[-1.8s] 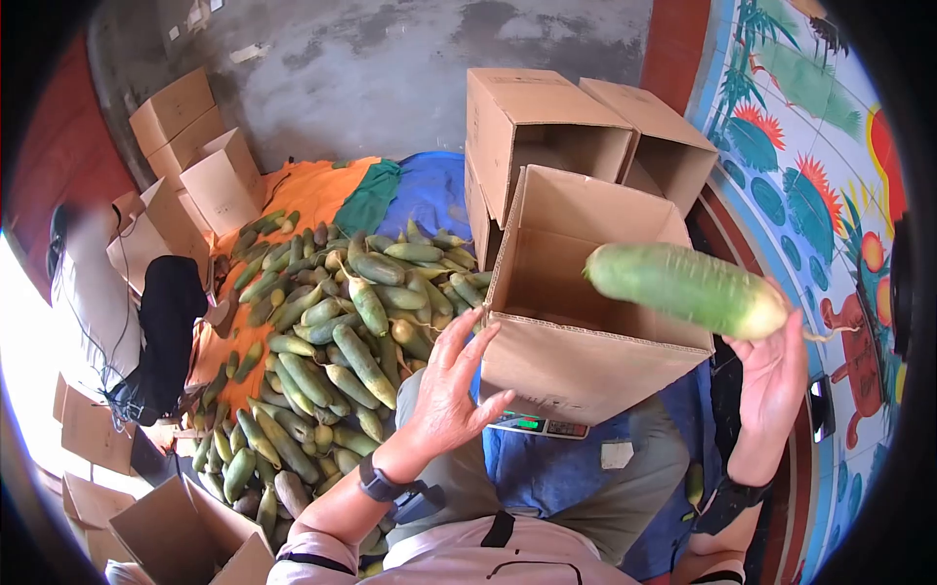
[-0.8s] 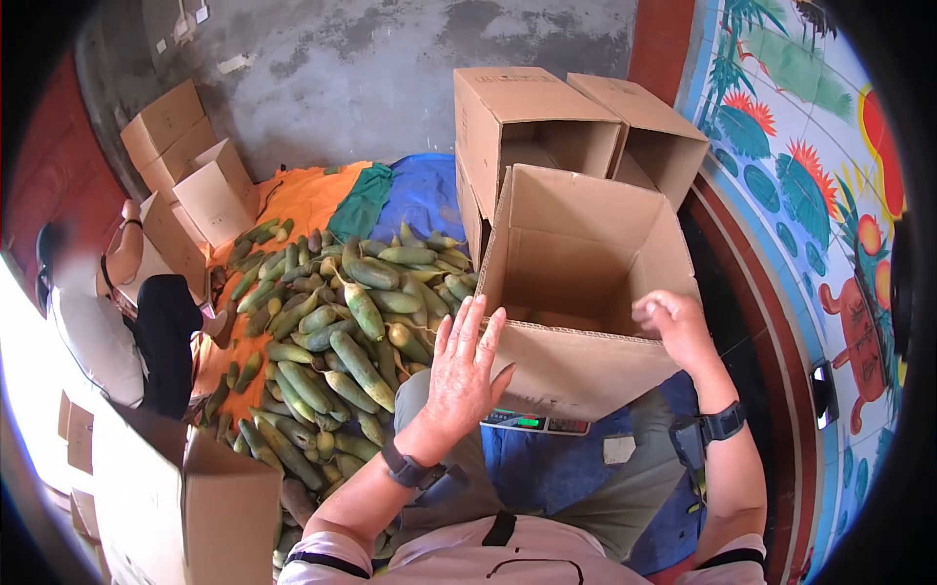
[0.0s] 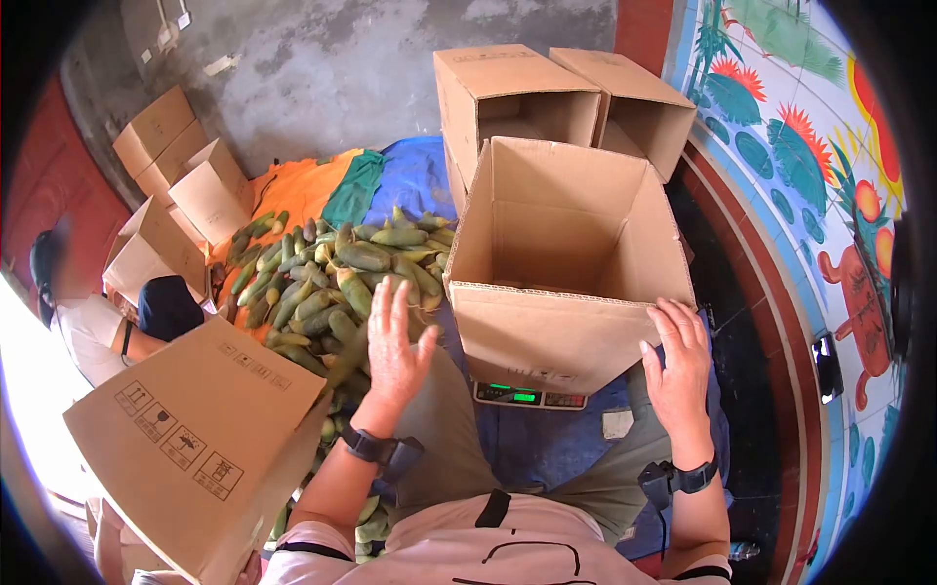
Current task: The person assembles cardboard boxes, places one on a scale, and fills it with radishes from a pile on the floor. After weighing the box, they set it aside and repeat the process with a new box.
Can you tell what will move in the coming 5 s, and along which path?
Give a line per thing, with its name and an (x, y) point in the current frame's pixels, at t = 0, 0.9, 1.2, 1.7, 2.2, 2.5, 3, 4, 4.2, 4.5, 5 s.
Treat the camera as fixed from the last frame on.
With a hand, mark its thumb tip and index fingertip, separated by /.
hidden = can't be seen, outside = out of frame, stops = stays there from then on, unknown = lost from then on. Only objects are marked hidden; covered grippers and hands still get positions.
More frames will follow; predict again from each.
dark green radish: hidden hidden hidden (377, 435) (375, 432) (330, 413) (319, 246) (623, 263) (612, 278) (599, 295) hidden
left hand: (432, 329)/(404, 285) (351, 395)/(334, 376) (356, 389)/(345, 376) (355, 407)/(341, 381) (347, 398)/(326, 386) (334, 401)/(312, 389) (253, 292)/(235, 254) (492, 331)/(485, 278) (489, 334)/(484, 278) (485, 336)/(485, 282) (457, 328)/(457, 277)
right hand: (650, 347)/(655, 310) (649, 333)/(652, 307) (652, 329)/(656, 304) (655, 327)/(658, 304) (651, 336)/(655, 310) (647, 337)/(655, 309) (643, 355)/(662, 322) (651, 273)/(668, 250) (619, 289)/(633, 272) (612, 290)/(617, 280) (647, 345)/(658, 313)

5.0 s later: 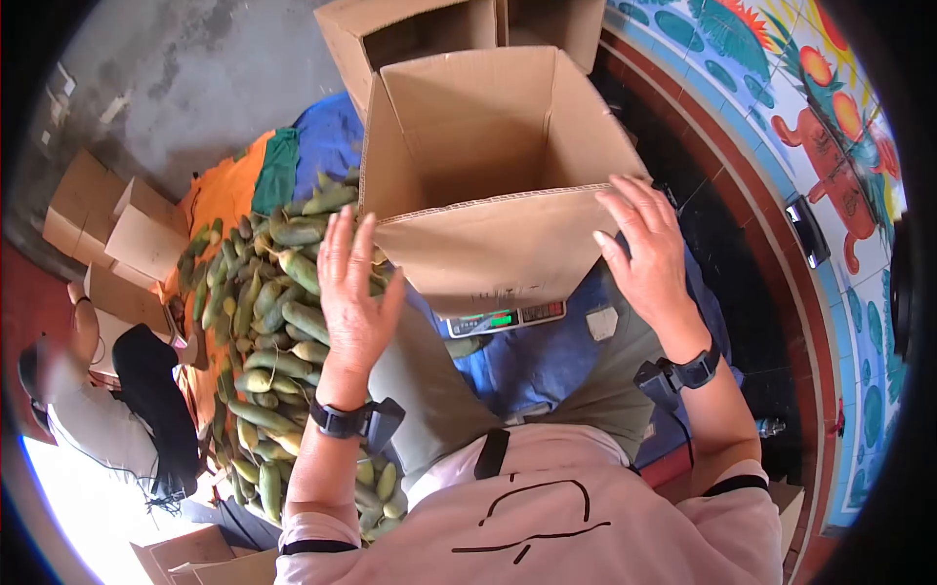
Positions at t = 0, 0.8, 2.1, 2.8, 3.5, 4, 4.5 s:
long slender green radish: hidden hidden hidden (320, 172) (433, 191) (452, 193) (471, 195)
left hand: (390, 272)/(369, 217) (401, 370)/(396, 359) (375, 396)/(368, 398) (275, 241)/(246, 225) (419, 174)/(405, 173) (322, 220)/(327, 208) (367, 390)/(367, 386)
right hand: (605, 233)/(608, 194) (667, 281)/(672, 263) (641, 298)/(653, 275) (647, 306)/(661, 287) (648, 304)/(659, 288) (648, 303)/(658, 287) (643, 302)/(652, 284)

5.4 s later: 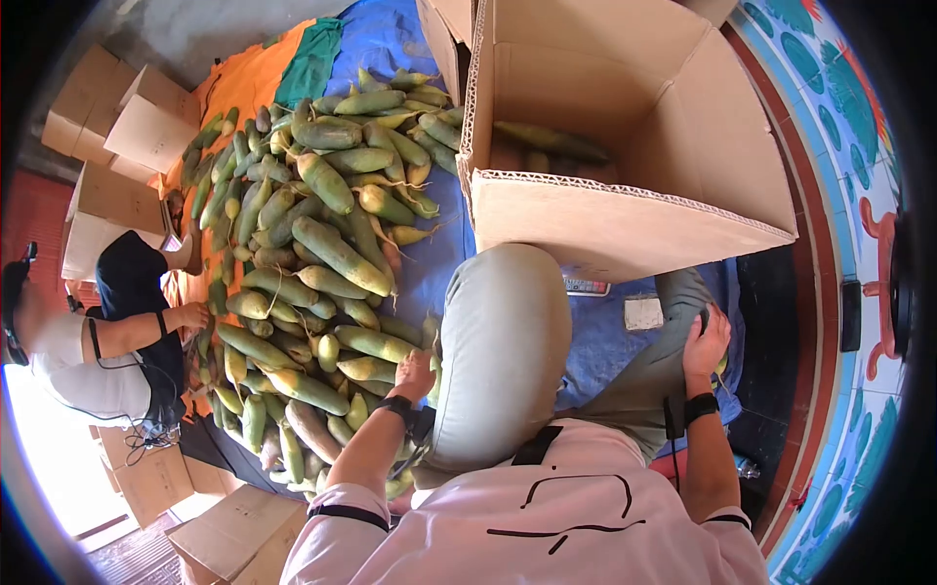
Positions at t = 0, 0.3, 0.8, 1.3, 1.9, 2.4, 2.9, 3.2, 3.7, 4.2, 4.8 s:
thick light green radish: (376, 344) (370, 342) (386, 369) (274, 258) (607, 448) (877, 272) (713, 179) (692, 178) hidden hidden hidden
left hand: (434, 371)/(427, 352) (414, 355)/(413, 345) (386, 343)/(380, 328) (240, 286)/(228, 264) (506, 434)/(509, 341) (407, 321)/(428, 305) (401, 360)/(398, 355) (406, 368)/(400, 364) (411, 373)/(406, 369) (411, 367)/(405, 359) (370, 331)/(345, 301)
right hand: (699, 319)/(710, 304) (699, 317)/(710, 302) (698, 317)/(710, 303) (704, 324)/(717, 312) (616, 473)/(645, 393) (812, 320)/(853, 249) (714, 179)/(719, 146) (700, 166)/(700, 145) (794, 236)/(800, 191) (814, 226)/(819, 172) (717, 261)/(741, 205)

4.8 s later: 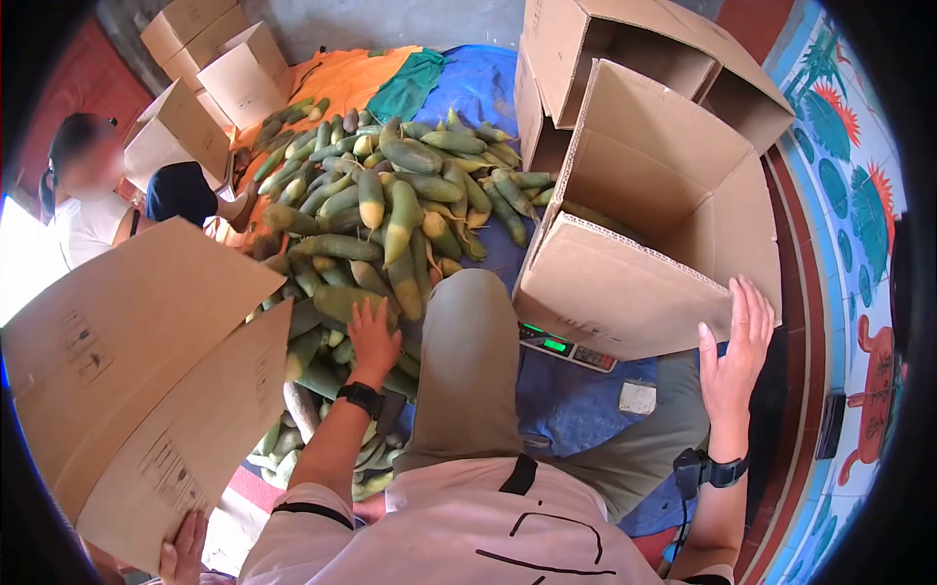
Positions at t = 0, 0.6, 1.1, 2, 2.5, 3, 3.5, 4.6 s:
long dark green radish with pale tip: hidden (317, 345) (317, 352) (304, 302) (340, 303) stops
left hand: (397, 334)/(385, 300) (374, 367)/(377, 338) (339, 356)/(335, 325) (305, 315)/(278, 293) (352, 341)/(336, 309) (391, 363)/(388, 335) (348, 330)/(341, 306) (356, 337)/(327, 302)
right hand: (711, 326)/(735, 280) (710, 325)/(735, 277) (710, 324)/(736, 278) (709, 322)/(736, 278) (711, 318)/(736, 277) (716, 353)/(742, 324) (696, 398)/(710, 377) (592, 383)/(589, 360)

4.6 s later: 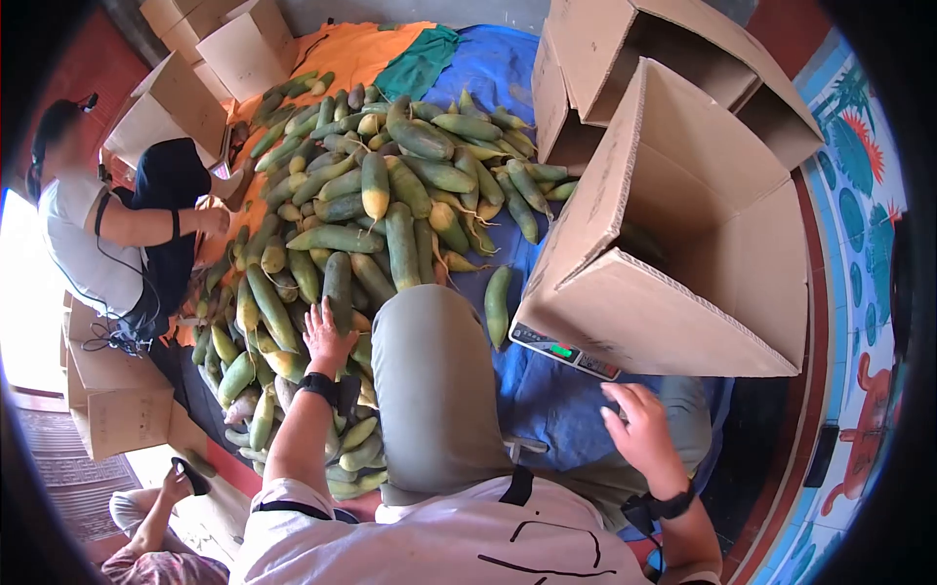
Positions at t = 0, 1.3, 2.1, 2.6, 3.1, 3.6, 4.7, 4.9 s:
small curved green radish: (498, 306) (498, 306) (498, 306) (478, 293) (484, 303) (505, 376) (855, 332) (805, 291)
left hand: (354, 336)/(323, 297) (357, 342)/(317, 293) (360, 340)/(320, 294) (361, 342)/(321, 296) (362, 342)/(321, 294) (362, 339)/(320, 293) (383, 383)/(372, 346) (394, 399)/(383, 362)
right hand: (608, 413)/(608, 391) (481, 356)/(483, 342) (468, 346)/(483, 339) (459, 323)/(461, 329) (479, 334)/(482, 347) (513, 373)/(526, 383) unknown

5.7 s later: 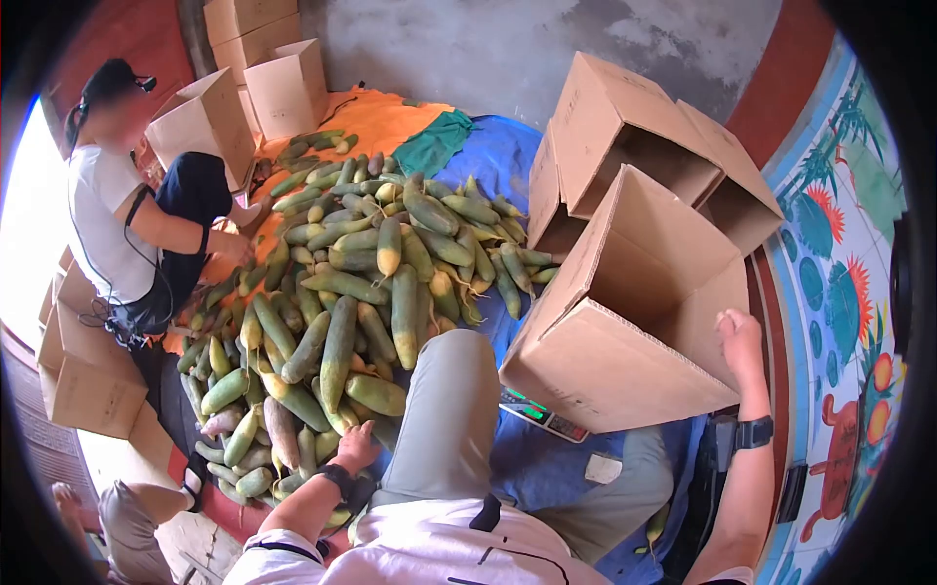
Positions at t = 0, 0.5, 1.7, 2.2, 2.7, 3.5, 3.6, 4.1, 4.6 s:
left hand: (379, 448)/(370, 421) (383, 453)/(379, 434) (374, 410)/(372, 383) (364, 369)/(362, 351) (421, 371)/(414, 338) (470, 386)/(463, 340) (474, 386)/(468, 340) (502, 392)/(494, 345) (513, 394)/(511, 349)
right hand: (718, 318)/(719, 336) (885, 312)/(870, 313) (638, 463)/(641, 474) (628, 481)/(630, 476) (629, 491)/(632, 485) (622, 489)/(626, 484) (625, 490)/(629, 486) (692, 495)/(697, 488) (683, 503)/(688, 496)

